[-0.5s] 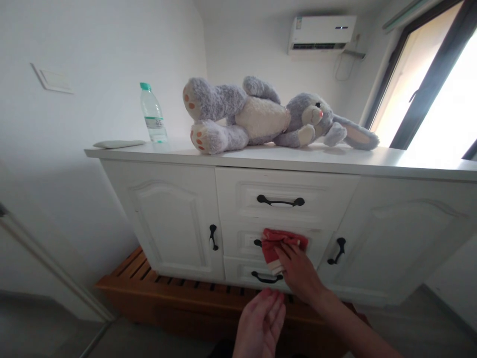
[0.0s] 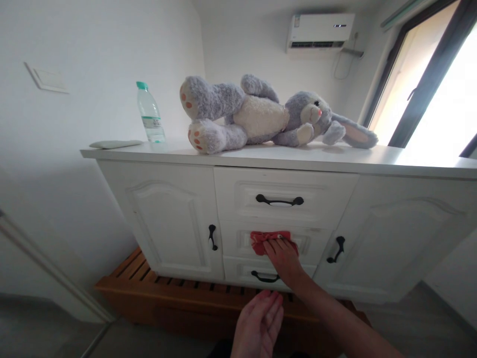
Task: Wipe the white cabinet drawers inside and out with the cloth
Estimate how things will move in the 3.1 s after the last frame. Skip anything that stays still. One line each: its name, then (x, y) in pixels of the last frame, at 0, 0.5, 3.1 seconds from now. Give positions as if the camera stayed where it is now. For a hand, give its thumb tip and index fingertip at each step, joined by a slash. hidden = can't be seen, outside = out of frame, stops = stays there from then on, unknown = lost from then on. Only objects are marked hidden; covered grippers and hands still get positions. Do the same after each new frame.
white drawer with black handle: (265, 274) (265, 274) outside
left hand: (268, 296)/(267, 292) (270, 300)/(268, 293) outside

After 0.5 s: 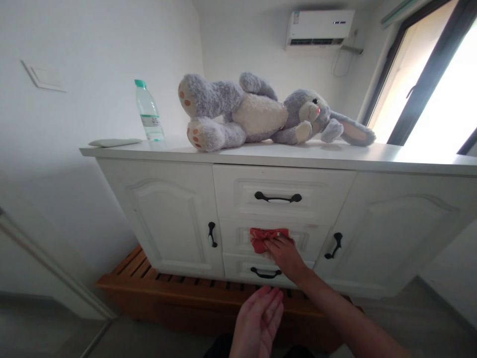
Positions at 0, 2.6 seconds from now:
white drawer with black handle: (265, 271) (272, 351)
left hand: (268, 294)/(266, 287) outside

